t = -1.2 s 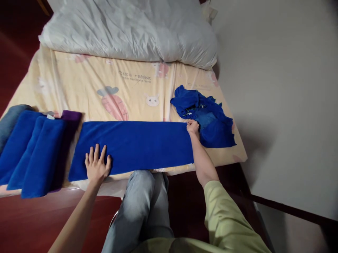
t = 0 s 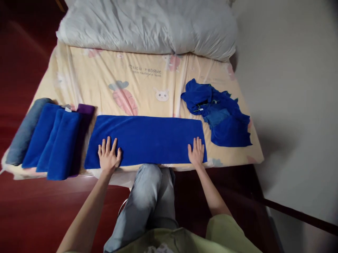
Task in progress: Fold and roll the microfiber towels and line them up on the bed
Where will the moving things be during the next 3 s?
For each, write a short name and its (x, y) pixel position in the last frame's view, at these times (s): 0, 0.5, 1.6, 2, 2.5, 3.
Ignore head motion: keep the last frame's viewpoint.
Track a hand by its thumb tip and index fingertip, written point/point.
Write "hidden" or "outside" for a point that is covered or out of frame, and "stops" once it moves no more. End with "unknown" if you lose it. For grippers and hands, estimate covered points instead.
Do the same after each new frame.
left hand: (120, 149)/(116, 138) (120, 149)/(116, 138) (122, 124)/(115, 115) (141, 126)/(138, 117) (109, 143)/(105, 132) (106, 151)/(103, 140)

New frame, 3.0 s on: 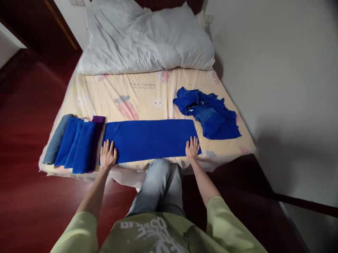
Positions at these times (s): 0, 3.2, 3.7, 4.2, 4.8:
left hand: (116, 148)/(112, 141) (155, 120)/(155, 119) (155, 116)/(156, 116) (154, 119)/(154, 120) (155, 113)/(155, 113)
right hand: (188, 141)/(191, 136) (157, 153)/(155, 154) unknown

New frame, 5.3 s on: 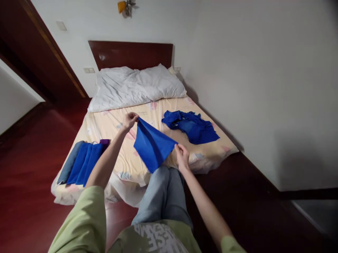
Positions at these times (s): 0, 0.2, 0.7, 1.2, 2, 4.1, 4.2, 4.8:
blue microfiber towel: (154, 144) (157, 134) (146, 140) (133, 157) (130, 150) (139, 149) stops
left hand: (140, 115)/(138, 117) (129, 108)/(125, 107) (100, 111)/(97, 105) (94, 132)/(90, 126) (96, 136)/(97, 135) (124, 144)/(122, 146) (124, 141)/(122, 143) (124, 135)/(123, 135)
right hand: (176, 144)/(175, 146) (187, 123)/(185, 124) (185, 98)/(184, 99) (180, 118)/(184, 117) (169, 132)/(173, 129) (150, 140)/(152, 142) (150, 137)/(151, 139) (150, 132)/(150, 133)

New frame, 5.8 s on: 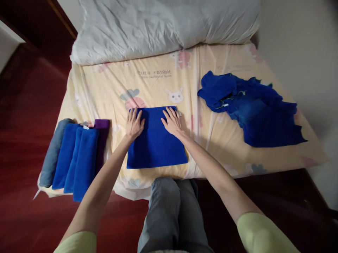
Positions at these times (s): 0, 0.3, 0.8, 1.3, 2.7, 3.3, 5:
left hand: (144, 119)/(141, 110) (150, 126)/(148, 117) (148, 157)/(147, 144) (141, 174)/(140, 158) (144, 226)/(149, 219) (129, 181)/(129, 177) (126, 181)/(130, 173)
right hand: (164, 117)/(164, 109) (161, 122)/(162, 112) (162, 148)/(162, 135) (175, 165)/(175, 151) (185, 212)/(176, 202) (191, 179)/(188, 176) (188, 170)/(184, 165)

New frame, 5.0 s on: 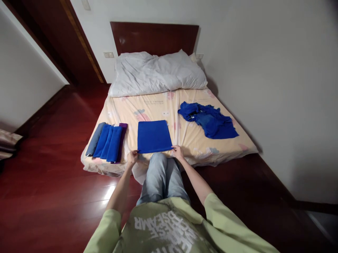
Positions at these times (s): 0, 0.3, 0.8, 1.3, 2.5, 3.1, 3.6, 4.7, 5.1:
left hand: (137, 154)/(139, 151) (136, 153)/(139, 149) (140, 148)/(141, 146) (141, 147)/(142, 145) (140, 145)/(139, 147) (140, 146)/(139, 147) (139, 146)/(139, 147) (154, 149)/(154, 143) (147, 150)/(145, 143)
right hand: (173, 150)/(170, 147) (174, 150)/(170, 146) (171, 145)/(168, 143) (171, 145)/(168, 142) (172, 141)/(172, 143) (173, 142)/(174, 141) (173, 141)/(173, 142) (161, 149)/(160, 142) (164, 148)/(164, 141)

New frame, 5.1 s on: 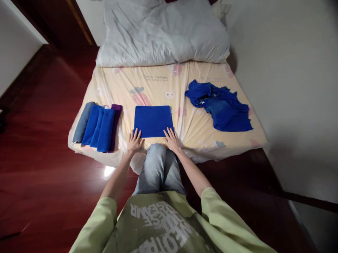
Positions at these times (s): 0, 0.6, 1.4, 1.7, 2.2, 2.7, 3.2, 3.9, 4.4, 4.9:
blue microfiber towel: (154, 121) (154, 121) (154, 121) (154, 121) (153, 128) (153, 129) (153, 125) (153, 126) stops
left hand: (144, 139)/(141, 131) (138, 135)/(141, 129) (135, 143)/(140, 136) (134, 145)/(140, 137) (131, 141)/(136, 137) (134, 138)/(135, 136) (133, 136)/(133, 136) (133, 135)/(132, 136) (132, 135)/(131, 138) (133, 137)/(132, 136)
right hand: (164, 138)/(164, 130) (172, 135)/(167, 129) (172, 142)/(166, 136) (172, 143)/(167, 137) (172, 139)/(169, 136) (173, 138)/(170, 135) (172, 133)/(174, 137) (172, 133)/(173, 136) (171, 133)/(174, 138) (171, 135)/(175, 135)

